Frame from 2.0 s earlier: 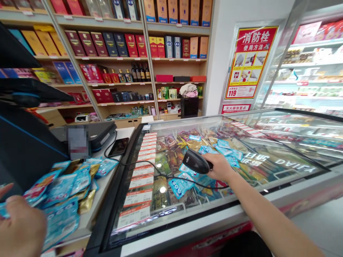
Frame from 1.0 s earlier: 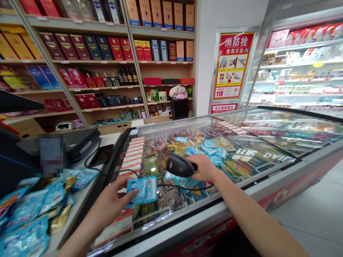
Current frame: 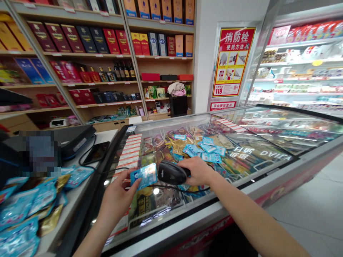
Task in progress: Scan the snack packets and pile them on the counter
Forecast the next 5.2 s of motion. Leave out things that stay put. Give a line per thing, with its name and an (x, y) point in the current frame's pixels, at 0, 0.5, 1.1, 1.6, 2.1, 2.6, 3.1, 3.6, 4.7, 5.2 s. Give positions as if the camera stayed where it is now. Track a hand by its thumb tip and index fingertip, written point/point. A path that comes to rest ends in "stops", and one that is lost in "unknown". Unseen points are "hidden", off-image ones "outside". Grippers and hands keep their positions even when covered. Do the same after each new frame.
black barcode scanner: (173, 173) (179, 167) (179, 167) (184, 157) (186, 153) (184, 157) (180, 160) (181, 160) (185, 160) (186, 161)
blue snack packet: (144, 176) (90, 179) (12, 186) hidden hidden hidden hidden hidden hidden hidden
blue snack packet: hidden hidden hidden (173, 171) (161, 161) (149, 152) (151, 151) (151, 152) (100, 150) (1, 184)
left hand: (143, 179)/(137, 174) (81, 185)/(77, 183) (12, 186)/(33, 179) (114, 165)/(115, 156) unknown
right hand: (183, 180)/(176, 173) (187, 174)/(179, 167) (186, 173)/(179, 167) (188, 164)/(185, 157) (191, 161)/(187, 153) (189, 164)/(184, 157) (187, 168)/(183, 162) (186, 168)/(184, 162) (190, 167)/(184, 160) (191, 167)/(185, 161)

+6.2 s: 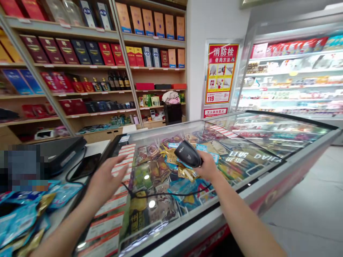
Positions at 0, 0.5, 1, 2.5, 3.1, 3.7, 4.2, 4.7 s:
black barcode scanner: (188, 155) (188, 152) (184, 157) (177, 166) (181, 169) (180, 169) (191, 152) (189, 152)
gold snack packet: (173, 157) (171, 155) (145, 157) (143, 162) outside outside hidden hidden
left hand: (126, 166)/(126, 159) (170, 160)/(166, 161) (145, 171)/(140, 164) (144, 172)/(144, 166) outside outside (127, 170)/(130, 161) (169, 158)/(166, 155)
right hand: (189, 163)/(189, 158) (191, 161)/(190, 155) (187, 166)/(185, 161) (180, 175)/(178, 169) (184, 175)/(181, 170) (183, 175)/(180, 170) (192, 161)/(193, 159) (192, 160)/(190, 155)

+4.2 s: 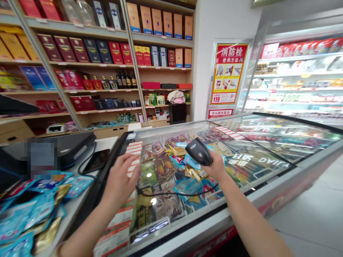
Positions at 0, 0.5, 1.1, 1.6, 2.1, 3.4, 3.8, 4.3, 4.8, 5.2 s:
black barcode scanner: (199, 152) (196, 152) (192, 155) (182, 168) (180, 169) (188, 166) (190, 165) (193, 163) (211, 146) (210, 143)
blue snack packet: (178, 161) (178, 160) (155, 164) (154, 165) (154, 165) (114, 166) outside outside hidden hidden
left hand: (138, 165)/(140, 157) (175, 157)/(172, 154) (149, 169)/(150, 164) (153, 166)/(146, 154) (154, 167)/(148, 156) (115, 169)/(113, 166) outside outside (114, 156)/(110, 145) (185, 158)/(182, 159)
right hand: (199, 161)/(200, 159) (199, 160)/(198, 154) (195, 164)/(194, 158) (188, 176)/(183, 169) (188, 178)/(184, 172) (191, 172)/(189, 166) (192, 173)/(190, 166) (194, 170)/(193, 165) (210, 155)/(210, 151) (210, 152)/(212, 148)

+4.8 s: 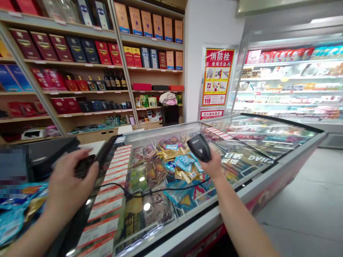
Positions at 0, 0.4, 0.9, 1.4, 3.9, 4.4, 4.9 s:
black barcode scanner: (199, 148) (199, 145) (190, 147) (159, 154) (188, 147) (205, 145) (200, 147)
blue snack packet: (183, 163) (184, 161) (171, 167) (121, 165) hidden hidden hidden
bunch of blue and gold snack packets: (190, 166) (190, 166) (190, 166) (190, 166) (190, 166) (192, 162) (171, 166)
left hand: (96, 163)/(92, 151) (175, 161)/(172, 162) (169, 167)/(167, 166) (122, 167)/(119, 166) unknown
right hand: (198, 156)/(199, 152) (199, 154)/(200, 150) (193, 156)/(193, 151) (165, 162)/(164, 158) (191, 155)/(189, 150) (208, 154)/(207, 152) (203, 155)/(203, 153)

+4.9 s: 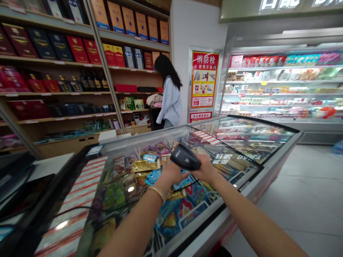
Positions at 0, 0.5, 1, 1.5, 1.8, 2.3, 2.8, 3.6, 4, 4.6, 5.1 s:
black barcode scanner: (185, 158) (162, 163) (151, 165) (145, 163) (131, 180) (131, 186) (132, 185) (143, 178) (144, 177) (141, 175) (140, 179)
bunch of blue and gold snack packets: (153, 183) (127, 191) (120, 196) (116, 207) stops
gold snack packet: hidden hidden hidden (110, 181) (98, 195) (101, 193) (102, 191) outside hidden hidden hidden
blue snack packet: hidden hidden hidden hidden hidden hidden hidden (102, 211) (102, 211) (103, 207) (74, 202)
gold snack packet: hidden (117, 227) (95, 246) stops
right hand: (189, 167)/(188, 165) (166, 173)/(164, 166) (155, 176)/(155, 170) (151, 175)/(149, 170) (140, 189)/(136, 184) (141, 195)/(138, 190) (142, 194)/(139, 189) (147, 188)/(144, 182) (148, 187)/(145, 181) (146, 186)/(144, 180) (144, 189)/(140, 182)

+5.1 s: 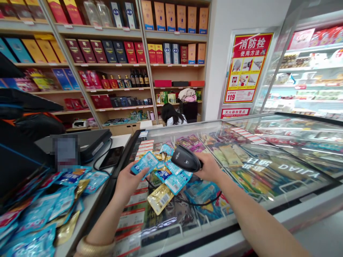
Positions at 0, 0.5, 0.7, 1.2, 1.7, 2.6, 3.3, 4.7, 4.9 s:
black barcode scanner: (186, 159) (180, 168) (180, 168) (179, 169) (180, 169) (184, 166) (185, 161) (180, 169) (178, 173)
blue snack packet: (145, 164) (148, 164) (149, 166) (150, 167) (150, 167) (3, 177) hidden hidden hidden
gold snack packet: (160, 198) (160, 198) (160, 198) (160, 198) (160, 198) (160, 198) (160, 198) (141, 163) (142, 163)
left hand: (149, 168)/(143, 168) (152, 168)/(147, 166) (153, 168)/(149, 166) (153, 169)/(150, 169) (152, 169)/(150, 168) (17, 179)/(18, 177) (126, 176)/(126, 168) (141, 168)/(141, 168) (141, 168)/(142, 167)
right hand: (190, 169)/(187, 162) (188, 177)/(181, 168) (188, 177)/(182, 169) (188, 177)/(186, 173) (188, 177)/(186, 172) (189, 175)/(186, 170) (190, 171)/(187, 165) (187, 177)/(184, 173) (187, 181)/(184, 176)

